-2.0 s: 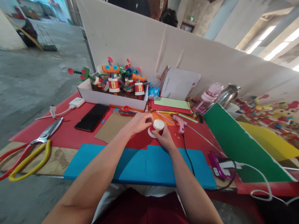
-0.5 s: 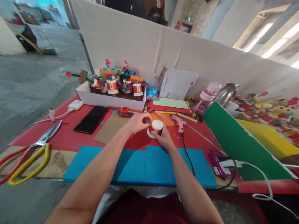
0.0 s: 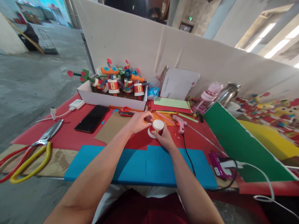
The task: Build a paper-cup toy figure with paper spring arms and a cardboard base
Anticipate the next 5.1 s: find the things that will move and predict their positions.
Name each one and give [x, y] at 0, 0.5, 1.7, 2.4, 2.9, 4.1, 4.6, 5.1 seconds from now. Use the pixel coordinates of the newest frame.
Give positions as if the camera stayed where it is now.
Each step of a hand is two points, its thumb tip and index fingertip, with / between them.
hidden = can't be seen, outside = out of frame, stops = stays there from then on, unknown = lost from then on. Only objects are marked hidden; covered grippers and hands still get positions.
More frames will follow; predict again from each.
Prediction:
left hand: [152, 124]/[152, 121] [151, 123]/[153, 121] [151, 123]/[154, 121] [151, 123]/[154, 121] [151, 123]/[154, 121] [150, 124]/[154, 122] [138, 103]/[138, 106] [148, 105]/[148, 108]
right hand: [152, 130]/[156, 121] [152, 131]/[156, 121] [152, 131]/[155, 121] [152, 131]/[155, 122] [152, 131]/[156, 122] [152, 131]/[156, 120] [174, 121]/[169, 119] [174, 124]/[164, 131]

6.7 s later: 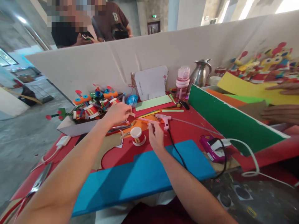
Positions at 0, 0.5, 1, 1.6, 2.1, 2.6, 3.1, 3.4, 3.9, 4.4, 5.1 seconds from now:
folded paper spring: [132, 114] [142, 125] [143, 128] [140, 126] [134, 129] [136, 132] [133, 127] [128, 124] stops
pink hot glue gun: [164, 119] [164, 119] [164, 119] [164, 119] [163, 118] [166, 110] [157, 102] [154, 102] [157, 114] stops
left hand: [129, 113]/[131, 115] [140, 126]/[141, 124] [141, 130]/[143, 127] [142, 128]/[142, 127] [138, 128]/[137, 126] [142, 132]/[144, 129] [137, 126]/[136, 124] [132, 123]/[132, 121] stops
right hand: [150, 123]/[147, 126] [146, 125]/[149, 121] [142, 127]/[144, 123] [144, 127]/[144, 126] [161, 119]/[163, 121] [164, 115]/[166, 119] [150, 105]/[154, 108] [145, 110]/[150, 110] [151, 123]/[153, 122] [150, 124]/[152, 126] [151, 124]/[152, 122]

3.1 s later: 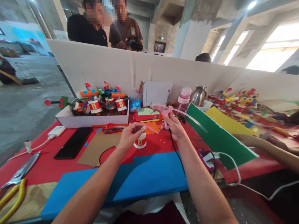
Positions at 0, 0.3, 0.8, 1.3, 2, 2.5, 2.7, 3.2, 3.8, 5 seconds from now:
pink hot glue gun: [163, 111] [162, 111] [161, 121] [160, 123] [160, 123] [159, 123] [160, 123] [160, 122] [166, 116] [168, 122]
left hand: [147, 129]/[144, 128] [142, 126]/[140, 124] [142, 126]/[141, 125] [142, 126]/[141, 124] [142, 126]/[141, 124] [143, 126]/[141, 124] [143, 126]/[142, 124] [141, 126]/[140, 123] [138, 124]/[137, 121] [139, 125]/[138, 121]
right hand: [162, 114]/[163, 116] [162, 116]/[163, 117] [162, 128]/[162, 128] [162, 129]/[161, 132] [161, 129]/[160, 128] [161, 130]/[160, 128] [161, 130]/[160, 127] [161, 128]/[162, 131] [164, 119]/[165, 118] [166, 125]/[166, 127]

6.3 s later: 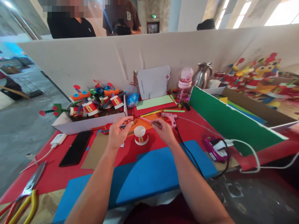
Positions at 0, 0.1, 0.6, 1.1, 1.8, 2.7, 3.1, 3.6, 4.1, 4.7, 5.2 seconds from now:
folded paper spring: [156, 125] [155, 126] [153, 129] [152, 129] [152, 128] [151, 129] stops
left hand: [132, 122]/[133, 118] [134, 124]/[135, 120] [142, 136]/[141, 127] [143, 136]/[141, 127] [143, 140]/[141, 126] [143, 137]/[141, 128] stops
right hand: [152, 125]/[151, 123] [151, 127]/[150, 125] [149, 129]/[147, 129] stops

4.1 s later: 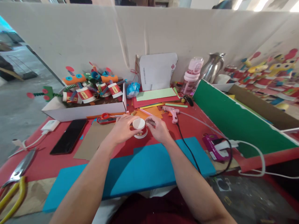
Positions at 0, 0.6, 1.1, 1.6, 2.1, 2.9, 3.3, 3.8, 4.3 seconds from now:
left hand: [142, 129]/[141, 122] [142, 129]/[141, 121] [142, 130]/[141, 122] [142, 130]/[141, 122] [142, 130]/[141, 121] [142, 131]/[141, 122] [142, 130]/[141, 122] [142, 130]/[141, 117] [138, 122]/[135, 109]
right hand: [147, 123]/[145, 122] [147, 124]/[145, 122] [147, 124]/[144, 122] [147, 123]/[144, 122] [147, 124]/[144, 122] [146, 124]/[144, 122] [147, 124]/[144, 122] [146, 123]/[144, 120] [155, 114]/[149, 118]

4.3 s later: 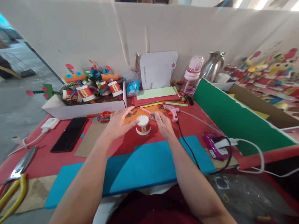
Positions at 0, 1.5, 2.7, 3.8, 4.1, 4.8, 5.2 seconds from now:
left hand: [139, 120]/[135, 107] [121, 108]/[123, 106] [120, 109]/[122, 110] [128, 106]/[130, 106] [142, 109]/[144, 110] [141, 109]/[142, 111] [134, 105]/[132, 108]
right hand: [155, 112]/[150, 116] [172, 108]/[161, 115] [171, 108]/[165, 112] [170, 110]/[164, 114] stops

